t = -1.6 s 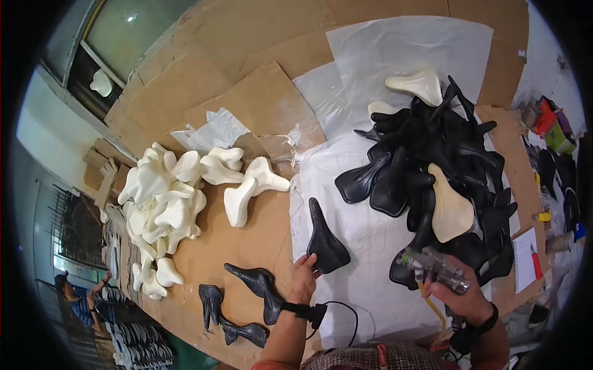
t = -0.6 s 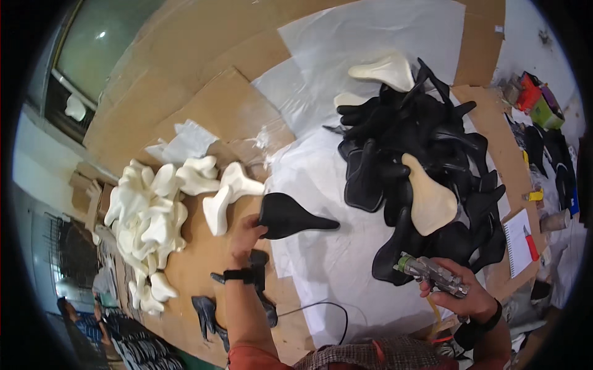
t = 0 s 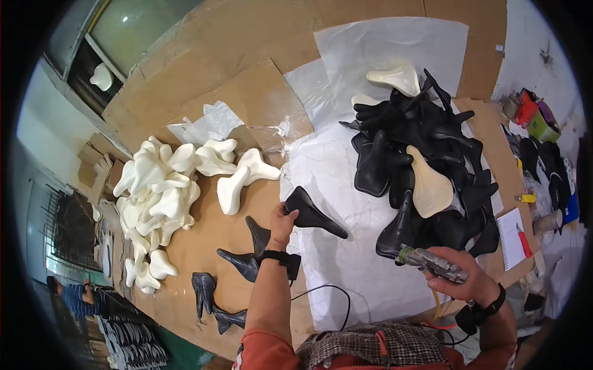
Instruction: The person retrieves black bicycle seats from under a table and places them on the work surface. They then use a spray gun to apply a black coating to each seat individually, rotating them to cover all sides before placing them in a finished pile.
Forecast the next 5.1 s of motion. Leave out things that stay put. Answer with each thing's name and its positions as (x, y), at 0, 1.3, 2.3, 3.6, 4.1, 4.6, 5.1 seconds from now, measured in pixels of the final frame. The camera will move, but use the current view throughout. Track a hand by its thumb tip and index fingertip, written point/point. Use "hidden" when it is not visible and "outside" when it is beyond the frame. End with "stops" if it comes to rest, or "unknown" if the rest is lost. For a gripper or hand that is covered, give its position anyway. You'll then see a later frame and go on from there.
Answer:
metal spray gun: (432, 264) (428, 266) (453, 259) (436, 249) (433, 245) (424, 259) (434, 284)
black saddle cover: (310, 213) (258, 285) stops
black saddle cover: (372, 168) (324, 201) (228, 241) stops
black saddle cover: hidden (387, 151) (377, 158) hidden hidden (264, 267) (264, 267)
black saddle cover: hidden hidden hidden hidden (372, 120) (349, 226) (298, 234)
black saddle cover: hidden hidden hidden hidden (350, 153) (342, 169) (308, 193)
left hand: (297, 212)/(294, 206) (315, 217)/(313, 219) (359, 172)/(355, 172) (297, 177)/(289, 174) (362, 141)/(359, 129) (341, 234)/(344, 240) (299, 242)/(297, 240)
right hand: (431, 287)/(428, 254) (437, 275)/(433, 248) (468, 255)/(465, 235) (441, 243)/(438, 224) (441, 224)/(437, 211) (425, 259)/(421, 235) (426, 311)/(420, 280)

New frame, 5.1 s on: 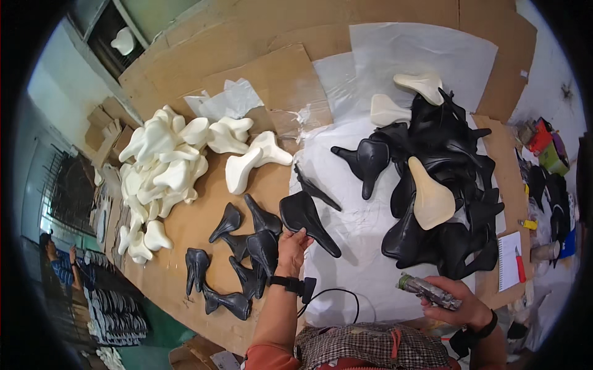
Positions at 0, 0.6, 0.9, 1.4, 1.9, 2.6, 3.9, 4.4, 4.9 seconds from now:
metal spray gun: (430, 292) (432, 271) (431, 267) (424, 258) (381, 272) (366, 272) (362, 284) (363, 272) (379, 271)
black saddle cover: (306, 220) (262, 246) stops
black saddle cover: (313, 190) (313, 190) (313, 190) (329, 192) hidden hidden hidden hidden (222, 219)
black saddle cover: (372, 162) (372, 162) (372, 162) (372, 162) (372, 162) (350, 165) (316, 201) (297, 221) (306, 240)
left hand: (304, 229)/(303, 227) (263, 248)/(256, 246) (308, 200)/(308, 184) (319, 200)/(320, 202) (272, 221)/(274, 220) (325, 169)/(331, 170) (287, 212)/(295, 209) (281, 216)/(283, 217) (297, 245)/(292, 246)
right hand: (426, 314)/(424, 283) (429, 290)/(430, 260) (435, 271)/(433, 242) (429, 258)/(426, 226) (424, 273)/(422, 249) (418, 272)/(425, 246) (510, 272)/(515, 273) (395, 296)/(397, 294) (388, 299)/(387, 284)

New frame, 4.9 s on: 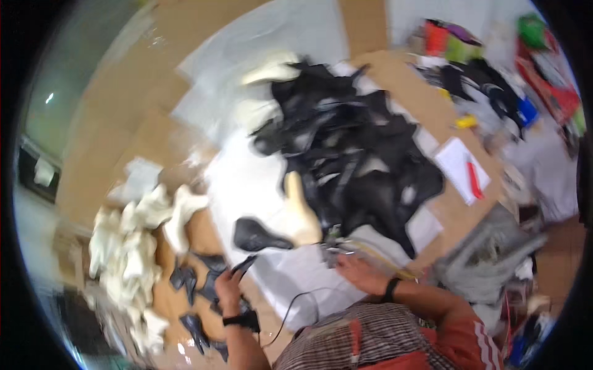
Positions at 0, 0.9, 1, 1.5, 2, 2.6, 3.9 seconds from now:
metal spray gun: (337, 252) (366, 251) (365, 252) (376, 239) (388, 233) (396, 225) (395, 253)
black saddle cover: (243, 266) (231, 250) (234, 249) (238, 261) (189, 307) (189, 307) hidden
black saddle cover: (255, 236) (255, 236) (255, 236) (255, 236) (250, 239) (195, 288) (220, 292)
left hand: (238, 274)/(236, 277) (233, 262)/(233, 263) (236, 260)/(236, 261) (233, 275)/(236, 276) (251, 249)/(249, 245) (218, 269)/(220, 269) (284, 229)/(276, 226)
right hand: (346, 278)/(335, 266) (341, 294)/(325, 268) (338, 294)/(322, 269) (345, 286)/(326, 258) (357, 274)/(337, 246) (369, 257)/(360, 224) (385, 277)/(377, 248)

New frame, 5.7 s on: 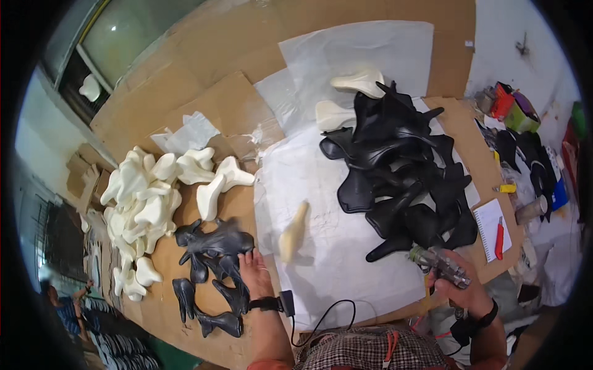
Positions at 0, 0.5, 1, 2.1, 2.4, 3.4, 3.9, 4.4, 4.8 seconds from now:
metal spray gun: (439, 266) (449, 254) (393, 263) (429, 216) (419, 219) (429, 224) (416, 233) (410, 229) (419, 219)
black saddle cover: (225, 240) (205, 242) (205, 242) hidden hidden hidden hidden hidden hidden
black saddle cover: (356, 191) (371, 178) (278, 238) (261, 219) hidden hidden hidden hidden hidden
black saddle cover: (334, 146) (334, 146) (334, 146) (320, 131) (296, 142) (221, 196) hidden hidden hidden
black saddle cover: hidden hidden hidden (342, 166) (342, 166) (340, 168) (307, 176) (294, 197) (202, 222)
left hand: (254, 252)/(254, 250) (358, 193)/(348, 191) (274, 250)/(275, 244) (314, 152)/(312, 152) (283, 163)/(283, 165) (329, 159)/(325, 158) (299, 202)/(295, 204) (290, 225)/(285, 226) (278, 181)/(280, 179)
right hand: (434, 287)/(435, 257) (445, 270)/(444, 245) (392, 283)/(387, 254) (428, 230)/(422, 212) (419, 234)/(411, 213) (427, 237)/(424, 217) (414, 250)/(410, 224) (408, 247)/(406, 219) (415, 232)/(415, 214)

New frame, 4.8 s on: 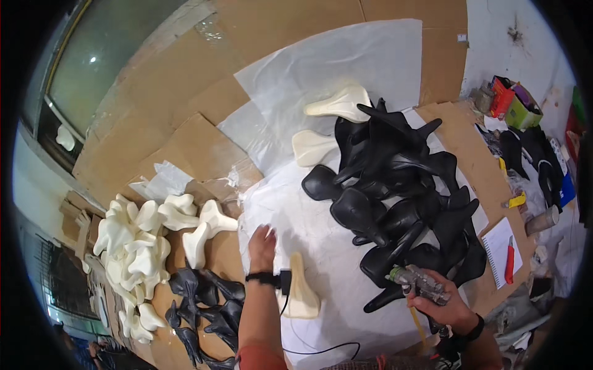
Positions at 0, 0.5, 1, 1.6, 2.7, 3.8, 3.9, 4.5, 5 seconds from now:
metal spray gun: (420, 283) (429, 273) (408, 316) (422, 318) (446, 309) (433, 337) (439, 335) (456, 336) (429, 361)
black saddle cover: (322, 183) (297, 181) (247, 261) (192, 305) hidden hidden hidden hidden hidden
black saddle cover: (357, 213) (357, 213) (357, 213) (340, 253) (189, 291) (194, 300) (194, 300) hidden hidden
black saddle cover: hidden hidden (359, 210) (359, 210) (359, 210) (273, 268) (250, 263) (189, 272) (189, 272)
black saddle cover: (384, 260) (384, 260) (384, 260) (384, 260) (384, 260) (384, 260) (384, 260) (385, 261) (318, 277)
left hand: (261, 230)/(263, 227) (288, 194)/(284, 196) (242, 253)/(241, 257) (337, 271)/(334, 258) (221, 283)/(229, 275) (266, 276)/(270, 274) (249, 274)/(256, 273) (404, 269)/(408, 260) (311, 290)/(314, 293)
right hand: (415, 301)/(415, 275) (428, 294)/(425, 264) (404, 343)/(401, 303) (417, 339)/(416, 307) (439, 329)/(440, 300) (433, 355)/(436, 319) (437, 355)/(441, 319) (447, 355)/(458, 324) outside/(429, 350)

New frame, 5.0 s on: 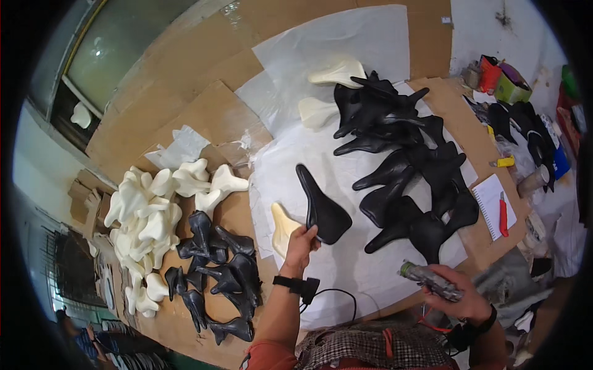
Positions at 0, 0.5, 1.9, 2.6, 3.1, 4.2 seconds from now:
metal spray gun: (431, 281) (428, 312) (475, 262) (486, 246) (465, 229) (398, 249)
yellowish foam saddle pad: (284, 231) (284, 231) (284, 231) (284, 231) (284, 231) (259, 210)
black saddle cover: (322, 211) (265, 249) hidden hidden hidden hidden
black saddle cover: (366, 143) (366, 143) (243, 255) hidden hidden hidden
black saddle cover: (398, 222) (398, 222) (398, 222) (373, 215) (347, 238) (217, 255)
left hand: (317, 226)/(319, 230) (273, 265)/(277, 262) (274, 269)/(275, 265) (368, 227)/(369, 226) (340, 255)/(338, 253) (265, 236)/(260, 235)
right hand: (430, 301)/(428, 270) (422, 331)/(425, 300) (475, 283)/(471, 253) (487, 264)/(480, 239) (466, 250)/(457, 220) (398, 272)/(395, 239)

